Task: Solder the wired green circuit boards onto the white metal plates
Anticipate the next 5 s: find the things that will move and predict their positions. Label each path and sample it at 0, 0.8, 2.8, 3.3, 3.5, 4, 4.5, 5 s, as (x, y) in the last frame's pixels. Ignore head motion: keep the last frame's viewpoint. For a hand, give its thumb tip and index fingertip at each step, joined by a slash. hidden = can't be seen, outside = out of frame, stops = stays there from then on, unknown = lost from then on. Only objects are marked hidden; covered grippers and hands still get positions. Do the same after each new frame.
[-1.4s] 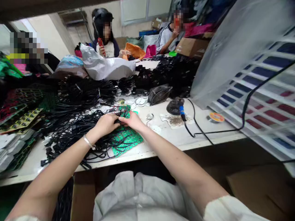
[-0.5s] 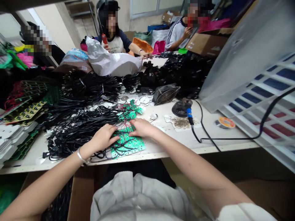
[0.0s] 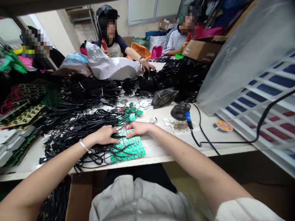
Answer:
green circuit board panel: (127, 146) (129, 139) (132, 141) (127, 140) (127, 141) (127, 140) (128, 138) (128, 138)
left hand: (120, 142)/(118, 135) (120, 136)/(115, 137) (120, 146)/(120, 141) (119, 145)/(116, 141) (119, 144)/(116, 140) (117, 150)/(126, 144) (118, 145)/(117, 141) (120, 144)/(119, 141)
right hand: (125, 139)/(132, 135) (133, 132)/(134, 124) (125, 142)/(123, 134) (127, 145)/(123, 140) (127, 145)/(123, 140) (128, 148)/(119, 139) (130, 145)/(125, 139) (133, 139)/(132, 135)

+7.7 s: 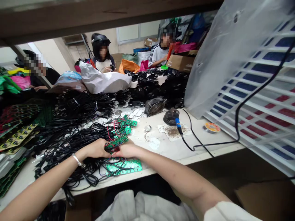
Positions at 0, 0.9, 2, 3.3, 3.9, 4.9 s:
green circuit board panel: (118, 147) (120, 152) (117, 156) (126, 161) (121, 160) (115, 162)
left hand: (111, 156)/(109, 155) (113, 149)/(115, 149) (110, 150)/(109, 137) (119, 173)/(120, 164) (117, 173)/(123, 169) (105, 173)/(112, 170)
right hand: (114, 156)/(114, 148) (119, 143)/(117, 140) (107, 147)/(111, 144) (131, 168)/(135, 149) (130, 169)/(130, 168) (117, 173)/(119, 170)

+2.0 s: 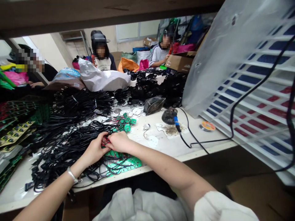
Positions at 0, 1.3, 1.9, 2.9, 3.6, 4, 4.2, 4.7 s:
green circuit board panel: (116, 153) (125, 158) (120, 157) (114, 159) hidden hidden hidden hidden
bunch of black power cords with green boards: (74, 147) (74, 147) (74, 147) (74, 147) (82, 146) (83, 147) (86, 154) (91, 151)
left hand: (109, 147)/(108, 134) (118, 170)/(119, 161) (116, 169)/(122, 165) (104, 170)/(111, 167) (91, 175)/(92, 160) (85, 168)/(83, 151) (90, 155)/(96, 141) (89, 153)/(96, 134)
right hand: (105, 145)/(110, 141) (130, 165)/(134, 147) (128, 166)/(129, 164) (115, 170)/(118, 167) (115, 157)/(112, 146) (89, 132)/(98, 130) (92, 147)/(95, 139) (93, 158)/(94, 144)

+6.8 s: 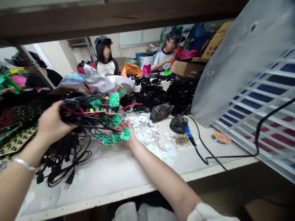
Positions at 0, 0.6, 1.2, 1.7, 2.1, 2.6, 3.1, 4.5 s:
bunch of black power cords with green boards: (76, 117) (107, 133) (102, 140) stops
tied bundle of black cables: (90, 109) (90, 109) (90, 109) (90, 109) (90, 109) (90, 105) (82, 104) (76, 100)
right hand: (127, 119)/(116, 121) (135, 114)/(139, 109) (100, 136)/(100, 132) (101, 140)/(102, 134) (101, 139)/(102, 134) (102, 139)/(102, 133) (96, 117)/(82, 109) (95, 104)/(88, 100)

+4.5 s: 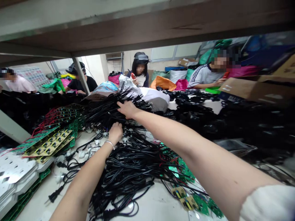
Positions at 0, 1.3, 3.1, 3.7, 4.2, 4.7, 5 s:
tied bundle of black cables: (111, 110) (111, 115) (125, 120) stops
left hand: (123, 130)/(124, 127) (103, 141)/(102, 140) (107, 186)/(110, 163) (117, 200)/(124, 188) (156, 200)/(162, 186) (141, 181)/(140, 164) (98, 135)/(99, 134)
right hand: (128, 117)/(120, 111) (130, 128)/(125, 119) (184, 151)/(178, 153) outside/(207, 202) unknown

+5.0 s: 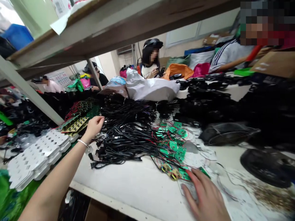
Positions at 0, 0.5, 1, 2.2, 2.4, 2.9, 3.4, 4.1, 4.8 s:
small wired green circuit board: hidden hidden hidden (190, 178) (191, 176) (193, 179) (169, 189) (165, 173) (163, 190)
left hand: (104, 119)/(105, 119) (122, 120)/(121, 117) (184, 184)/(183, 178) (203, 191)/(192, 185) (203, 181)/(189, 179) (208, 191)/(209, 191) (183, 207)/(183, 206) (169, 187)/(168, 189) (182, 214)/(186, 216)
right hand: (184, 183)/(186, 169) (188, 180)/(188, 168) outside outside outside outside outside outside outside

